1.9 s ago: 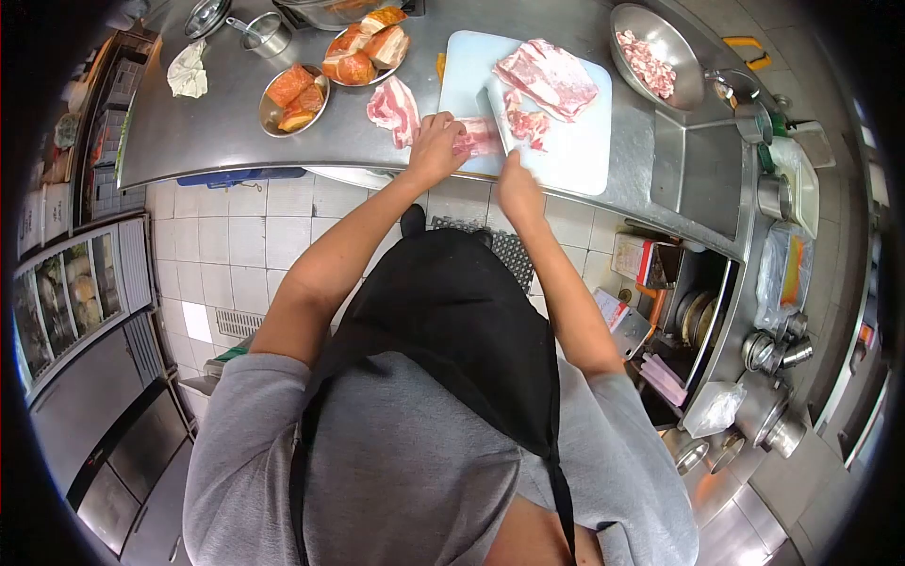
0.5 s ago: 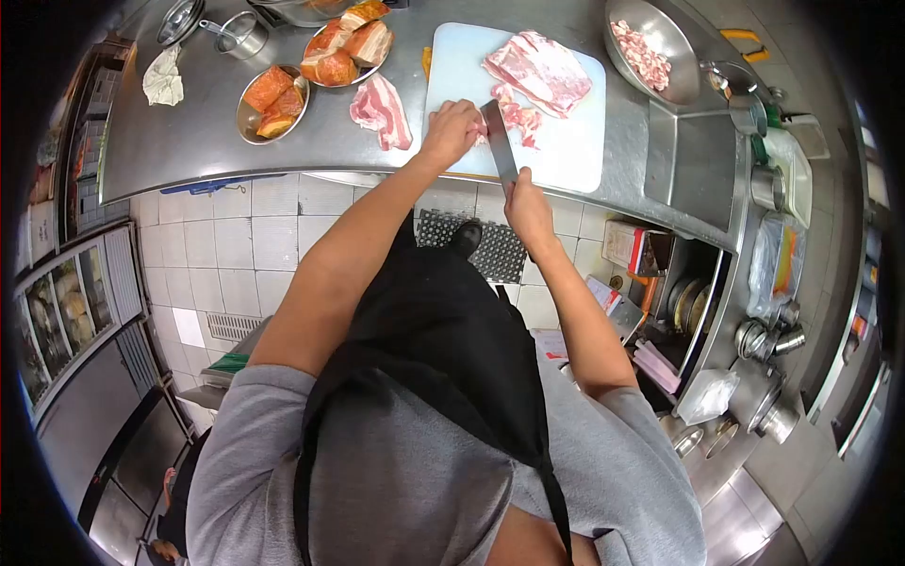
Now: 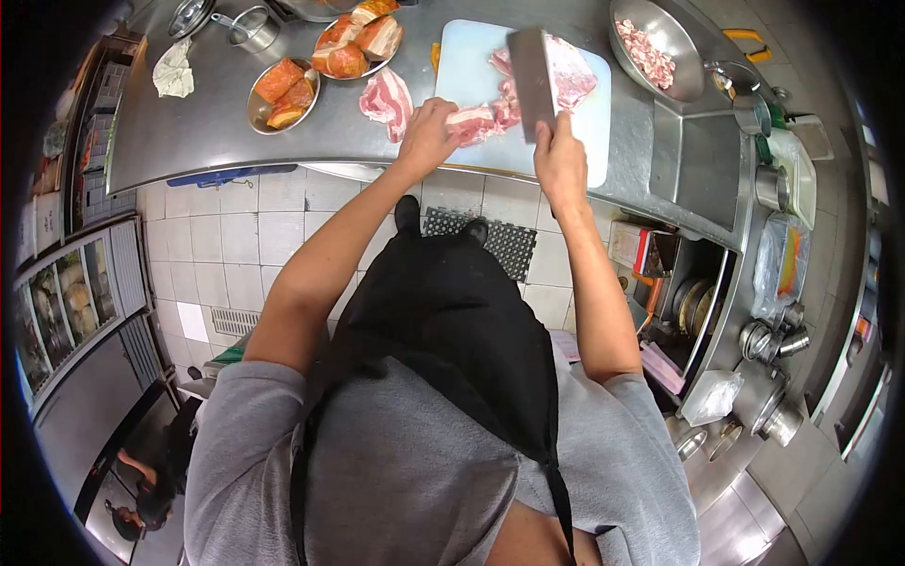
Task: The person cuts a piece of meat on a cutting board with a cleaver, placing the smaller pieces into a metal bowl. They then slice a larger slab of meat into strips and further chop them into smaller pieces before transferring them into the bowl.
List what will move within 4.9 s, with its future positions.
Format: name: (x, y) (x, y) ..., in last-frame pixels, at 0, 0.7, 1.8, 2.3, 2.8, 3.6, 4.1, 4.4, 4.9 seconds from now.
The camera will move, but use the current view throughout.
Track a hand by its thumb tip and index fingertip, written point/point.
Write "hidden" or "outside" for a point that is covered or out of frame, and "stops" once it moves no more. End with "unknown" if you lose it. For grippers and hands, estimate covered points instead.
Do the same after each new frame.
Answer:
steel cleaver with dark handle: (533, 88) (511, 129) (533, 108) (485, 116) (538, 69) (529, 92) (480, 122) (527, 122) (465, 108)
left hand: (459, 134)/(455, 109) (474, 132)/(480, 116) (467, 133)/(463, 105) (473, 128)/(469, 111) (439, 128)/(425, 98) (445, 125)/(435, 96) (460, 121)/(456, 103) (462, 126)/(458, 107) (455, 116)/(452, 99)
right hand: (540, 126)/(553, 122) (524, 162)/(533, 155) (540, 147)/(550, 145) (499, 159)/(509, 152) (538, 119)/(552, 120) (537, 136)/(548, 137) (493, 163)/(506, 159) (532, 159)/(542, 158) (481, 147)/(494, 135)

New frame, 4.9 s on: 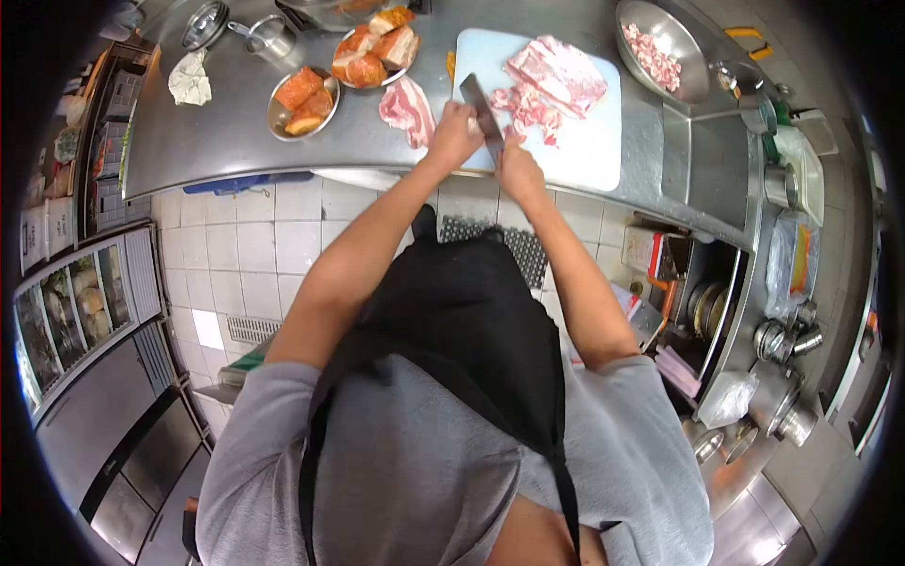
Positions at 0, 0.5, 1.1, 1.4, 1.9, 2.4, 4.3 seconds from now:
steel cleaver with dark handle: (482, 115) (529, 101) (508, 153) (578, 142) (586, 173) (549, 145) (570, 166)
wide streaky raw pork strip: (407, 110) (407, 110) (407, 110) (407, 110) (407, 110) (407, 110) (427, 105)
pile of chopped pork pieces: (529, 112) (529, 112) (529, 112) (516, 88) (523, 86) (617, 81) hidden
left hand: (472, 122)/(469, 106) (454, 133)/(445, 104) (465, 116)/(464, 113) (503, 114)/(498, 103) (506, 90)/(495, 75) (556, 112)/(545, 84) (398, 108)/(416, 93)
right hand: (499, 152)/(511, 141) (536, 145)/(547, 145) (519, 188)/(525, 187) (574, 171)/(575, 180) (578, 196)/(578, 205) (542, 155)/(541, 158) (577, 204)/(580, 184)

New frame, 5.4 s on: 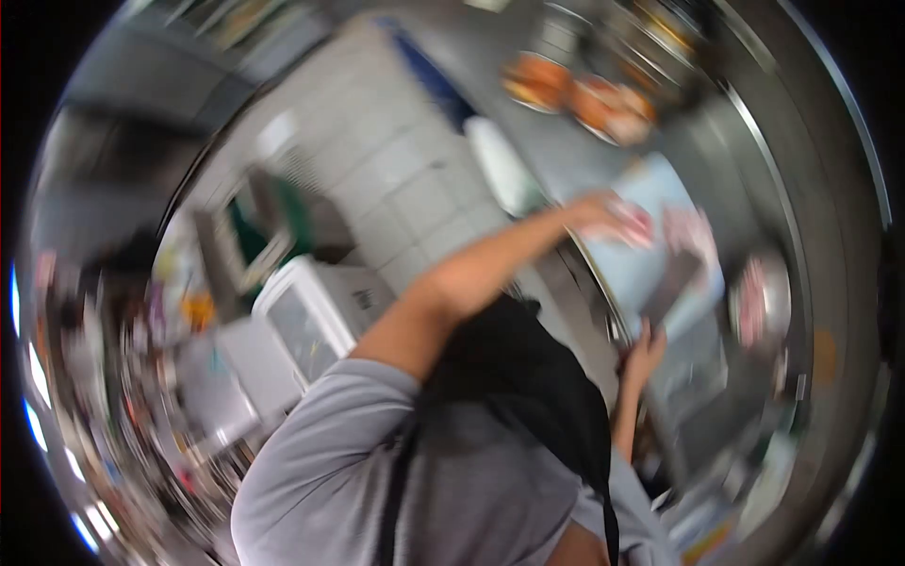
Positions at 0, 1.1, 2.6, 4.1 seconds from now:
steel cleaver with dark handle: (670, 289) (667, 278) (670, 265) (700, 276)
left hand: (633, 234)/(644, 220) (608, 241)/(620, 227) (600, 239)/(611, 221) (600, 235)/(610, 215)
right hand: (645, 326)/(647, 325) (649, 303)/(644, 312) (653, 290)/(651, 300) (651, 294)/(648, 304)

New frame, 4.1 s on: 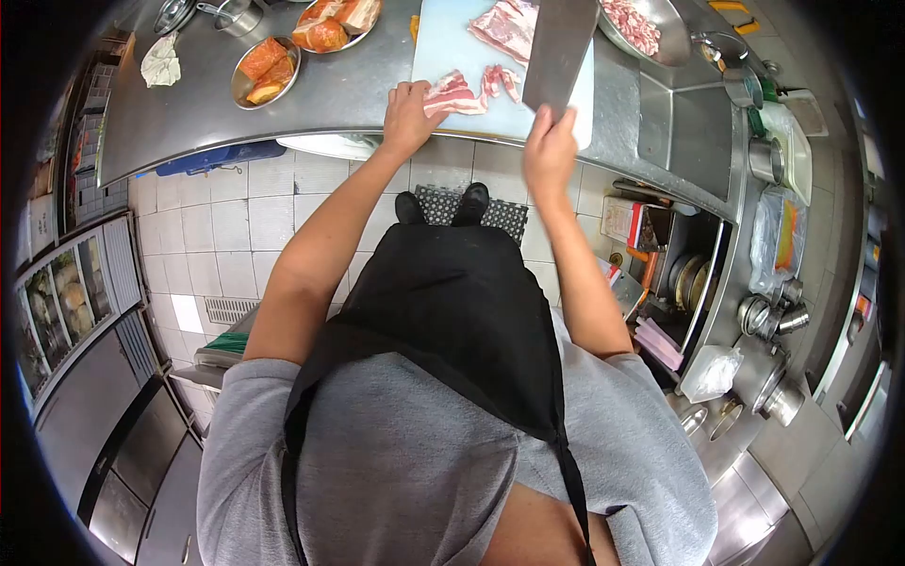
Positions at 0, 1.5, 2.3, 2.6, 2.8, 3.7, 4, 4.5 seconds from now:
steel cleaver with dark handle: (560, 54) (512, 92) (511, 97) (541, 46) (577, 6) (557, 62) (520, 77) (490, 90)
wide streaky raw pork strip: (450, 96) (441, 101) (432, 81) (448, 90) (465, 88) (457, 93) (453, 94) (461, 92)
left hand: (444, 110)/(432, 87) (429, 116)/(424, 96) (433, 96)/(434, 78) (442, 100)/(446, 84) (452, 98)/(457, 81) (448, 105)/(447, 87) (441, 112)/(436, 88) (459, 102)/(462, 92)
right hand: (534, 114)/(542, 122) (521, 121)/(528, 124) (518, 126)/(526, 126) (542, 90)/(550, 93) (566, 41)/(578, 55) (530, 122)/(539, 125) (531, 117)/(541, 117) (503, 121)/(511, 117)

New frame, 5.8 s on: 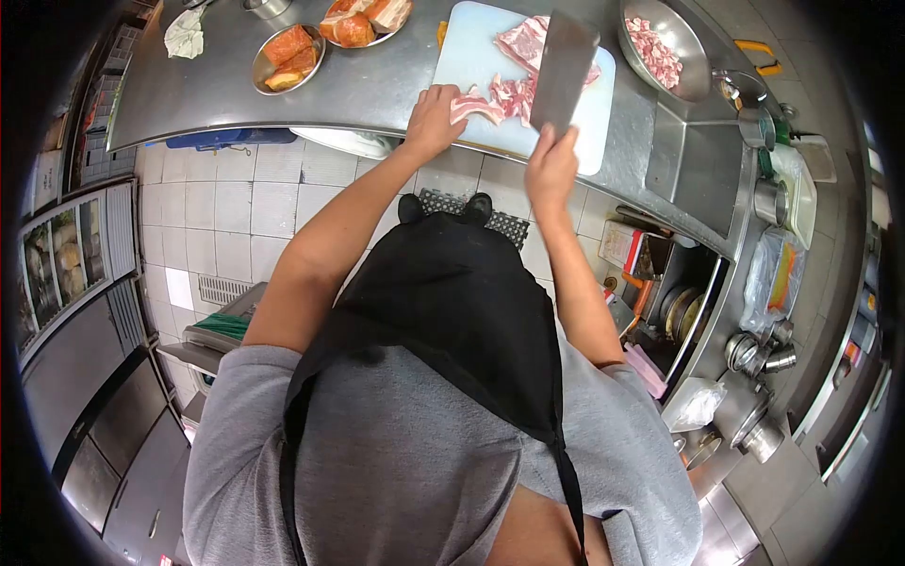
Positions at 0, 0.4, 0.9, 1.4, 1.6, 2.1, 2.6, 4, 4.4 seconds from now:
steel cleaver with dark handle: (563, 74) (551, 72) (519, 126) (513, 128) (549, 81) (510, 125) (503, 102) (530, 94) (484, 104)
right hand: (535, 136)/(545, 135) (551, 119)/(560, 123) (525, 153)/(533, 153) (521, 163)/(530, 162) (552, 129)/(560, 130) (523, 154)/(531, 153) (516, 141)/(526, 141) (536, 132)/(544, 133) (494, 143)/(506, 142)

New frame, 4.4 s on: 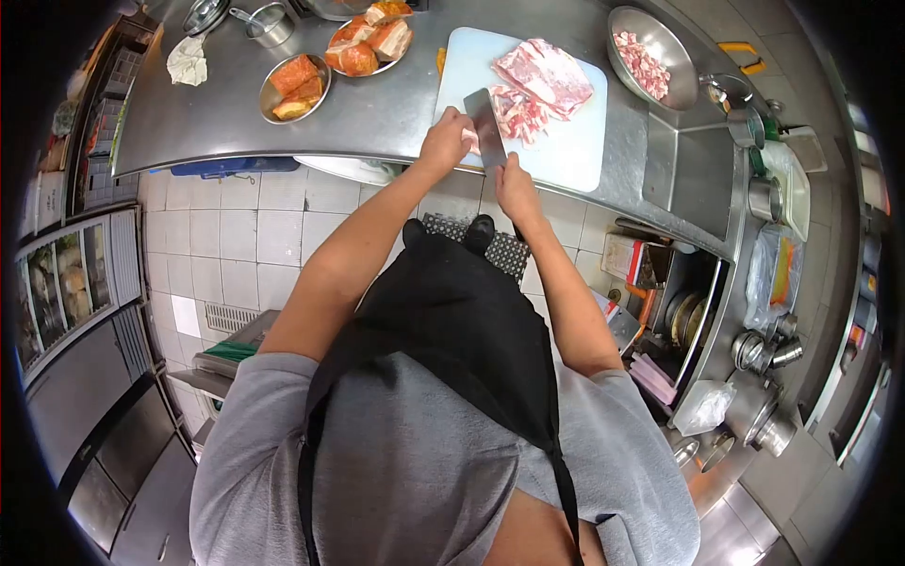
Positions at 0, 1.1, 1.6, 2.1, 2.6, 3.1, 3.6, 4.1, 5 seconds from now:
steel cleaver with dark handle: (486, 129) (550, 89) (529, 102) (492, 131) (506, 118) (558, 63) (505, 155) (561, 148) (536, 84)
large raw pork slab: (544, 76) (544, 76) (544, 76) (544, 76) (544, 76) (544, 76) (544, 76) (544, 76) (567, 83)
pile of chopped pork pieces: (520, 116) (520, 116) (520, 116) (520, 116) (520, 116) (520, 116) (520, 116) (536, 118) (500, 122)
left hand: (469, 141)/(471, 127) (460, 137)/(456, 121) (442, 145)/(435, 132) (471, 136)/(468, 124) (438, 139)/(433, 120) (425, 154)/(419, 140) (453, 129)/(452, 119) (510, 135)/(484, 118) (500, 158)/(472, 133)
right hand: (498, 166)/(509, 164) (551, 130)/(560, 131) (533, 139)/(542, 140) (508, 161)/(514, 157) (505, 167)/(518, 163) (520, 136)/(526, 139) (515, 181)/(519, 181) (566, 183)/(573, 178) (545, 137)/(551, 129)

